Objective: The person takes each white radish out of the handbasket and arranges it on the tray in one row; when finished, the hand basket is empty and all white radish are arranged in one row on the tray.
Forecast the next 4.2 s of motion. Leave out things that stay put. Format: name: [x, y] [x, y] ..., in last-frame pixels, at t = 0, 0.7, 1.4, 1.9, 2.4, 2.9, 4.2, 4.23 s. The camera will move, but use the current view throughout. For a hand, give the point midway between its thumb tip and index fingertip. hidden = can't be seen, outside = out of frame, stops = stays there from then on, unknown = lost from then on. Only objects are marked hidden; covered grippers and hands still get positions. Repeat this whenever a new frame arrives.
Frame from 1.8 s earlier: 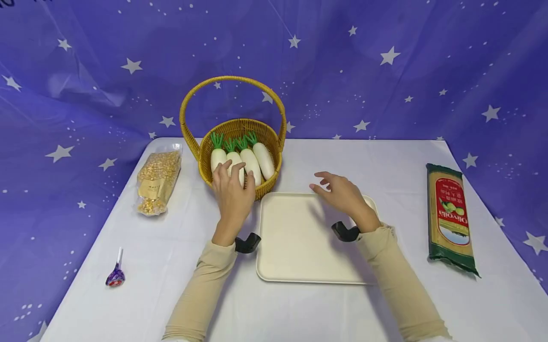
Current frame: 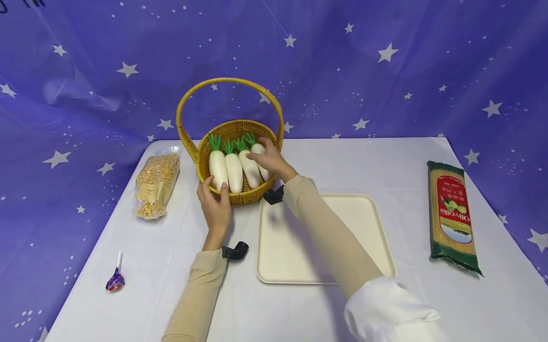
white radish with green leaves: [261, 161] [259, 157] [259, 159] [258, 162] [254, 158] [255, 159] [267, 243] [267, 243]
right hand: [252, 145] [259, 151] [257, 152] [252, 154] [248, 152] [256, 152] [266, 237] [267, 237]

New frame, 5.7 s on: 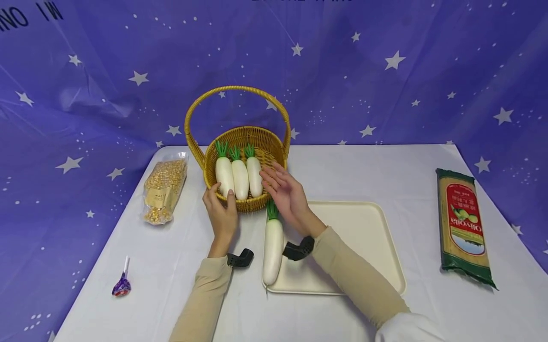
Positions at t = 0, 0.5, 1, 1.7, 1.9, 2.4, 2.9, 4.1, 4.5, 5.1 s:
white radish with green leaves: [254, 175] [254, 175] [254, 175] [254, 174] [253, 175] [250, 172] [244, 169] [292, 223] [304, 254] [311, 253]
right hand: [274, 167] [267, 143] [258, 155] [253, 167] [250, 168] [243, 164] [241, 164] [291, 223] [301, 255] [306, 252]

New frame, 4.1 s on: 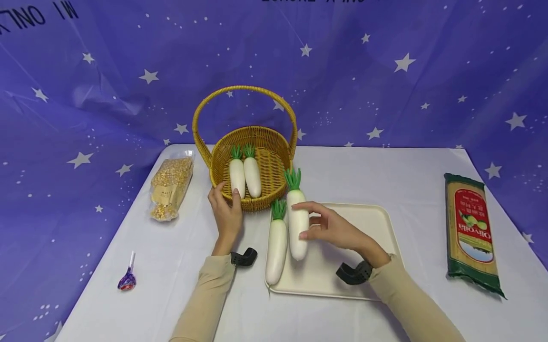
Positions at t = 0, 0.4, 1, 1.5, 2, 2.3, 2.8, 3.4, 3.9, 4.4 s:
white radish with green leaves: [298, 223] [309, 255] [316, 254] [316, 255] [318, 256] [317, 255] [320, 263] stops
right hand: [296, 223] [305, 256] [310, 253] [311, 255] [313, 259] [316, 253] [328, 206] [271, 157] [257, 152] [255, 166]

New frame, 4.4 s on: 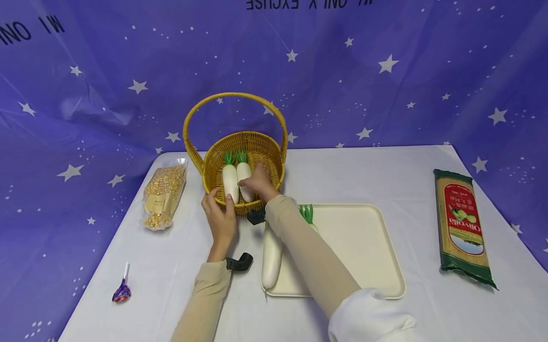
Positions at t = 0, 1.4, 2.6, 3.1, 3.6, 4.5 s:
white radish with green leaves: [245, 180] [239, 175] [320, 211] [352, 244] [355, 256] [352, 257]
right hand: [247, 170] [232, 173] [324, 209] [353, 241] [352, 251] [355, 249]

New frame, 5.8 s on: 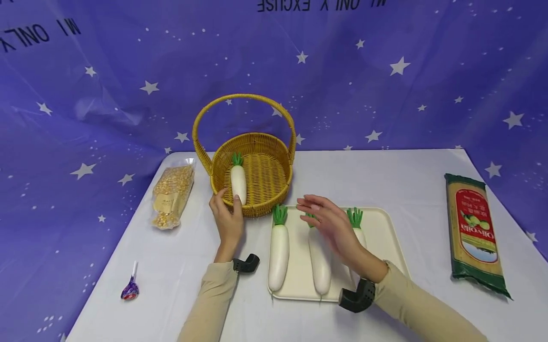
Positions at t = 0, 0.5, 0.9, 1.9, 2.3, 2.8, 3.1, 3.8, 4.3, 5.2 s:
white radish with green leaves: [238, 183] [238, 183] [238, 183] [239, 182] [238, 182] [240, 181] [240, 181] [240, 177] [250, 169] [359, 238]
right hand: [308, 201] [264, 162] [257, 154] [240, 173] [238, 180] [233, 182] [232, 182] [234, 172] [249, 163] [361, 238]

